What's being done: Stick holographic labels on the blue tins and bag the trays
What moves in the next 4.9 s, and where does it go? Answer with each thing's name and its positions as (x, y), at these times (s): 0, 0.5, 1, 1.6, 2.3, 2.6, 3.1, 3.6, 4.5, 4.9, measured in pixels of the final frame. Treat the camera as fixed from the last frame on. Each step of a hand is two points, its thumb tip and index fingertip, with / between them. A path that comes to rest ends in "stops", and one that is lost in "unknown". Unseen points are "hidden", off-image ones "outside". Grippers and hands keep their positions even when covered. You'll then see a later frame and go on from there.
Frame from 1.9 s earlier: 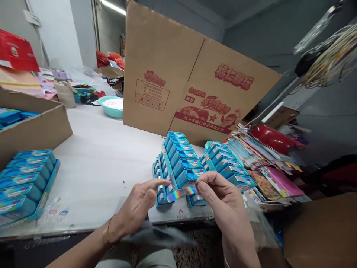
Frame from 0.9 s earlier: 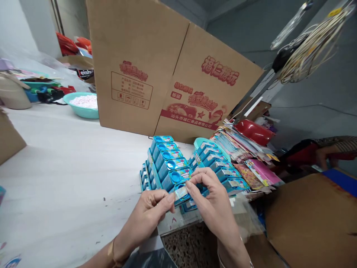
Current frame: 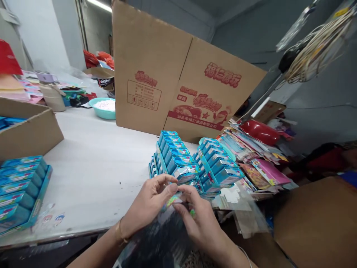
holographic label sheet: (159, 237) (165, 236) (154, 222) (164, 191) (173, 189) (162, 203) (145, 217) (151, 223) (159, 229) (149, 218)
holographic label strip: hidden hidden (178, 184) (177, 157) (176, 161) (179, 161) stops
left hand: (177, 182)/(179, 185) (179, 187)/(185, 177) (159, 171)/(165, 174) (171, 155)/(166, 172) (170, 159)/(169, 173) (170, 163)/(163, 178) (158, 158)/(166, 161) (167, 173)/(164, 187) (178, 178)/(168, 198) (165, 164)/(170, 179)
right hand: (179, 203)/(174, 191) (187, 203)/(178, 197) (192, 189)/(190, 197) (184, 150)/(185, 156) (184, 154)/(185, 160) (191, 155)/(190, 146) (168, 190)/(166, 177) (177, 197)/(170, 182) (184, 194)/(176, 187) (176, 187)/(170, 186)

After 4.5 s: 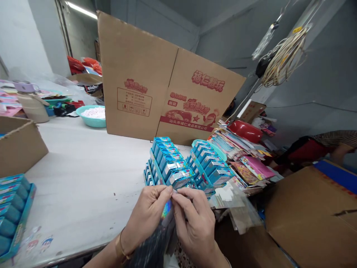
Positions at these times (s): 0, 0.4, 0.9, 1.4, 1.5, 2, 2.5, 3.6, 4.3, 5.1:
holographic label sheet: (157, 240) (148, 230) (143, 222) (132, 210) (136, 199) (146, 183) (152, 189) (147, 249) (155, 239) (143, 181)
holographic label strip: hidden hidden (157, 195) (164, 160) (165, 161) (167, 158) (168, 158) (170, 161) stops
left hand: (173, 186)/(165, 206) (160, 173)/(166, 187) (145, 166)/(138, 176) (157, 167)/(163, 167) (160, 161)/(160, 173) (162, 155)/(160, 168) (165, 155)/(162, 168) (173, 193)/(174, 187) (168, 179)/(171, 173) (160, 149)/(154, 162)
right hand: (180, 200)/(171, 194) (171, 195)/(166, 195) (168, 191)/(164, 192) (170, 154)/(171, 157) (169, 153)/(171, 156) (173, 149)/(173, 153) (174, 152)/(174, 155) (177, 205)/(168, 200) (176, 203)/(167, 203) (166, 140)/(168, 144)

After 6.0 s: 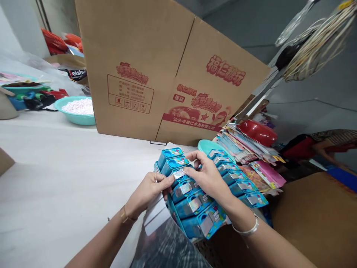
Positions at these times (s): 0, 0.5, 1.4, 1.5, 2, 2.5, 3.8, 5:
holographic label sheet: (165, 238) outside outside outside (149, 235) (153, 214) outside (153, 217)
holographic label strip: hidden hidden outside outside (171, 168) (171, 162) hidden (171, 163)
left hand: (177, 176)/(170, 195) (174, 201)/(176, 209) (159, 193)/(159, 195) (156, 200)/(163, 202) (171, 170)/(160, 187) (169, 163)/(164, 180) (185, 226)/(180, 216) (165, 152)/(155, 168)
right hand: (186, 167)/(184, 161) outside/(198, 261) outside (229, 240)/(226, 249) (180, 159)/(183, 166) (177, 158)/(180, 163) outside (174, 146)/(177, 142)

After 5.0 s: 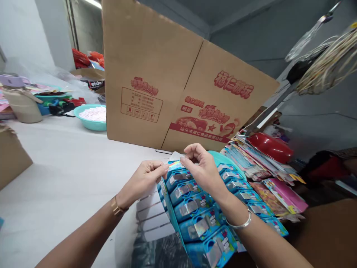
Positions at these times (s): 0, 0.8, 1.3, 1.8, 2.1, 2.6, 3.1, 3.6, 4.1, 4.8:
holographic label sheet: (157, 234) (164, 239) outside hidden hidden hidden hidden hidden hidden hidden
single tray of blue tins: outside outside outside outside (23, 247) (93, 244) stops
left hand: (172, 164)/(162, 180) (171, 166)/(165, 182) outside outside outside outside unknown
right hand: (182, 158)/(185, 154) (180, 162)/(176, 156) unknown

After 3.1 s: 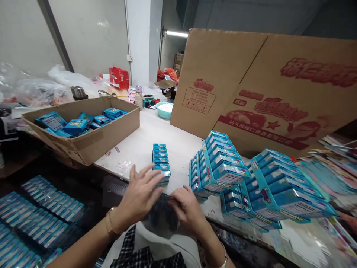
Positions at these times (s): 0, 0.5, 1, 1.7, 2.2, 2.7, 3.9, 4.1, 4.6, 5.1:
holographic label sheet: (161, 214) (156, 226) (153, 213) (140, 210) (143, 199) (144, 207) (131, 211) (129, 207) (139, 185) (142, 191)
holographic label strip: hidden hidden hidden hidden hidden hidden (151, 191) (154, 175) (157, 165) (158, 167)
left hand: (156, 185)/(160, 178) (164, 189)/(163, 174) (161, 180)/(162, 167) (152, 180)/(151, 190) (151, 171)/(150, 184) (154, 174)/(152, 188) (140, 182)/(145, 182) (142, 190)/(150, 177) (153, 162)/(148, 171) (156, 165)/(149, 174)
right hand: (171, 202)/(171, 205) (171, 200)/(164, 193) (168, 193)/(159, 189) (160, 171)/(161, 176) (163, 168)/(163, 172) (168, 170)/(168, 167) (157, 186)/(154, 191) (160, 167)/(160, 173) (163, 160)/(162, 165) (165, 163)/(165, 161)

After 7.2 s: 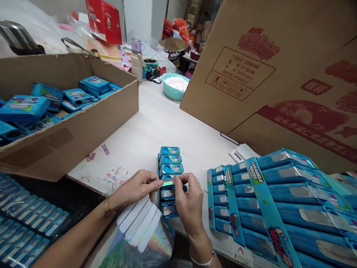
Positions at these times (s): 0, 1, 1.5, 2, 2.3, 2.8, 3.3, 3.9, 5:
holographic label sheet: (142, 234) (133, 261) outside outside outside outside (130, 236) (142, 211) (137, 263)
holographic label strip: (168, 182) (170, 182) (167, 209) hidden hidden hidden hidden hidden hidden
holographic label strip: hidden hidden hidden hidden hidden (169, 220) (170, 180) (167, 168) hidden
left hand: (166, 183)/(156, 194) (165, 190)/(157, 195) (156, 241)/(154, 237) outside (152, 261)/outside (137, 222)/(150, 195) (166, 181)/(155, 193) (163, 168)/(151, 173) (160, 182)/(153, 192)
right hand: (178, 177)/(178, 184) (186, 179)/(180, 172) outside unknown

